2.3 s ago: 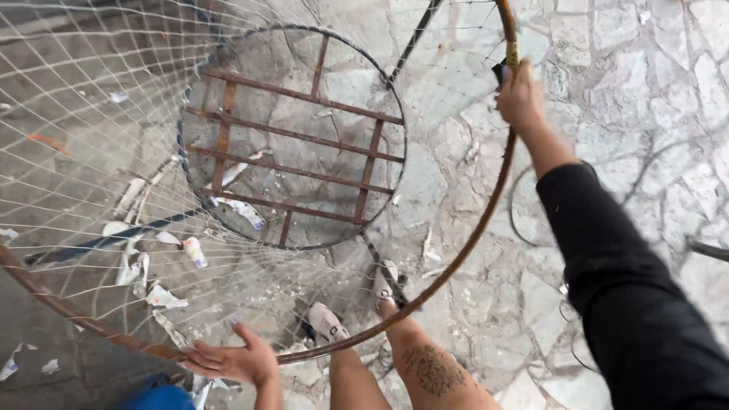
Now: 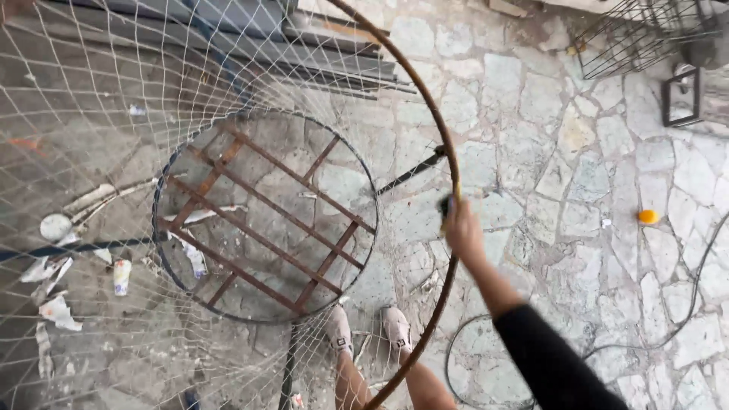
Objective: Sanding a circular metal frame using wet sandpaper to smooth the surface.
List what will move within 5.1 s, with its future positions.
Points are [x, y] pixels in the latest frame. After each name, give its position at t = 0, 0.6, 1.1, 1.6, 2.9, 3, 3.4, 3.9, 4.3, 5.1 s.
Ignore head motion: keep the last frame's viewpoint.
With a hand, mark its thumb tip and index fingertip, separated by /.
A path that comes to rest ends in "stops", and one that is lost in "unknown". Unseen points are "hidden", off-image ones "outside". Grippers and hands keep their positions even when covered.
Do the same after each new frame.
dark sandpaper sheet: [450, 205] [454, 197] [436, 309] outside outside outside outside outside outside outside
right hand: [453, 200]/[453, 203] [447, 203]/[455, 215] [436, 297]/[446, 307] outside outside outside outside outside outside outside

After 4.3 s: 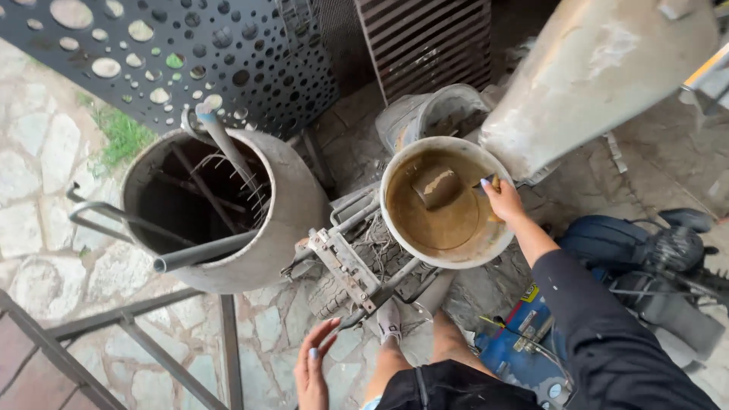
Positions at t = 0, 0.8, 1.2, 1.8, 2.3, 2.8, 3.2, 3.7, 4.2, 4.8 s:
dark sandpaper sheet: [487, 184] [467, 182] [443, 231] [473, 213] [450, 186] [463, 167] [447, 209] [460, 180] [446, 204] [467, 153]
left hand: [313, 349]/[328, 325] [359, 304]/[367, 284] [369, 302]/[374, 281] [366, 317]/[371, 294] [370, 336]/[371, 312] [389, 316]/[386, 291] [398, 319]/[391, 293] [406, 325]/[397, 297] [408, 332]/[399, 302] [411, 340]/[402, 307]
right hand: [482, 181]/[491, 195] [469, 181]/[470, 167] [439, 205]/[436, 215] [484, 196]/[484, 199] [459, 154]/[446, 176] [459, 157]/[464, 165] [444, 184]/[446, 196] [459, 167]/[464, 175] [446, 177]/[435, 193] [467, 143]/[475, 161]

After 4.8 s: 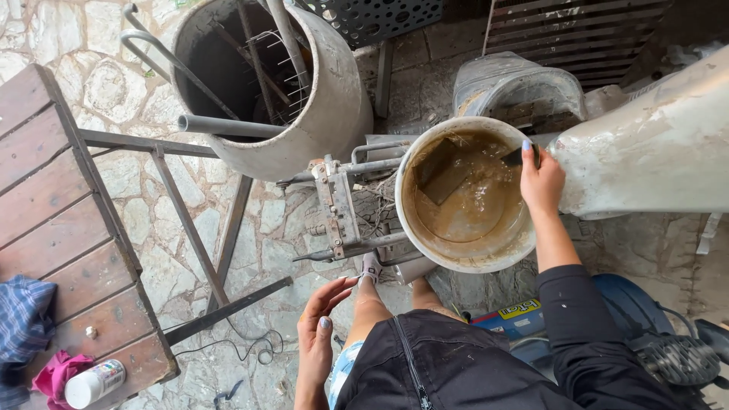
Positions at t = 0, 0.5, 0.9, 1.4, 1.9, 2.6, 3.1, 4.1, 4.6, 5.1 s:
dark sandpaper sheet: [521, 156] [464, 188] [509, 145] [489, 210] [287, 313] outside outside outside outside outside
left hand: [326, 318]/[344, 281] [317, 337]/[334, 295] [310, 348]/[328, 304] [274, 383]/[291, 340] outside outside outside outside outside outside
right hand: [526, 145]/[525, 169] [482, 156]/[466, 170] [525, 127]/[528, 155] [485, 182]/[469, 178] [291, 307]/[286, 318] outside outside outside outside outside

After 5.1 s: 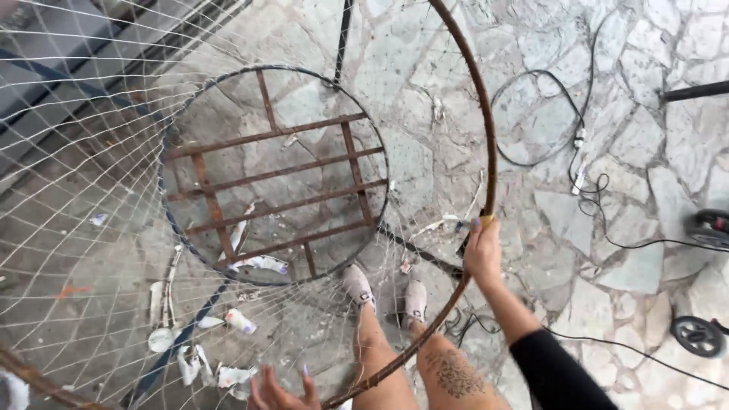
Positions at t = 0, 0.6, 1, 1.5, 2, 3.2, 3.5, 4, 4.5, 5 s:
dark sandpaper sheet: [476, 231] [452, 28] [491, 180] [466, 76] [481, 189] [491, 182] [475, 159] [472, 177] [479, 206] [479, 196]
left hand: [307, 376]/[271, 367] [392, 350]/[348, 340] [396, 321]/[363, 316] [391, 329]/[361, 324] [390, 326]/[361, 321] stops
right hand: [479, 220]/[477, 224] [454, 36]/[456, 33] [482, 183]/[503, 158] [470, 86]/[467, 45] [472, 205]/[470, 190] [482, 184]/[498, 157] [497, 120]/[484, 124] [483, 164]/[475, 166] [481, 201]/[493, 189] [485, 183]/[484, 188]

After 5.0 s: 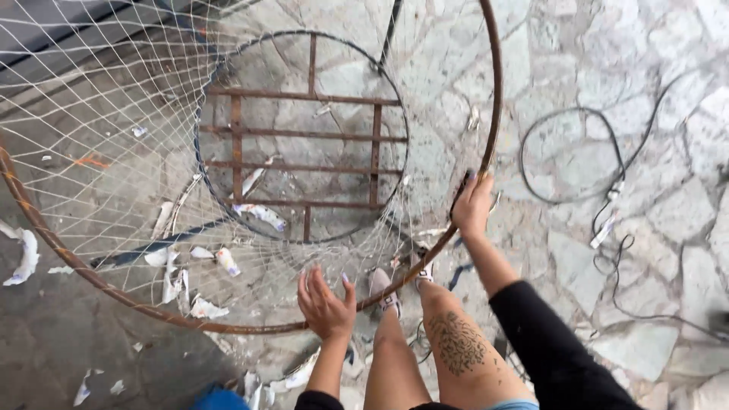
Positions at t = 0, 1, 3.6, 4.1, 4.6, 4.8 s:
dark sandpaper sheet: [467, 188] outside outside outside outside outside
right hand: [475, 176]/[475, 182] [476, 9]/[473, 18] outside outside outside outside

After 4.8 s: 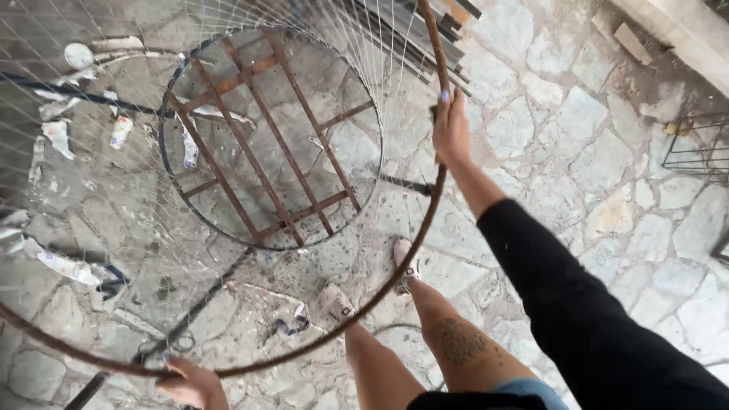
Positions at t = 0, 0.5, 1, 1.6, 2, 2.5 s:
dark sandpaper sheet: [439, 112] [436, 171] [374, 288] [414, 225] [411, 243] [413, 242]
left hand: [169, 359]/[165, 378] [163, 357]/[160, 372] [162, 351]/[163, 365] [156, 356]/[162, 367] [164, 345]/[166, 357] [168, 350]/[172, 362]
right hand: [445, 100]/[454, 86] [450, 157]/[467, 150] [403, 267]/[399, 260] [414, 233]/[428, 222] [426, 201]/[412, 196] [424, 195]/[422, 201]

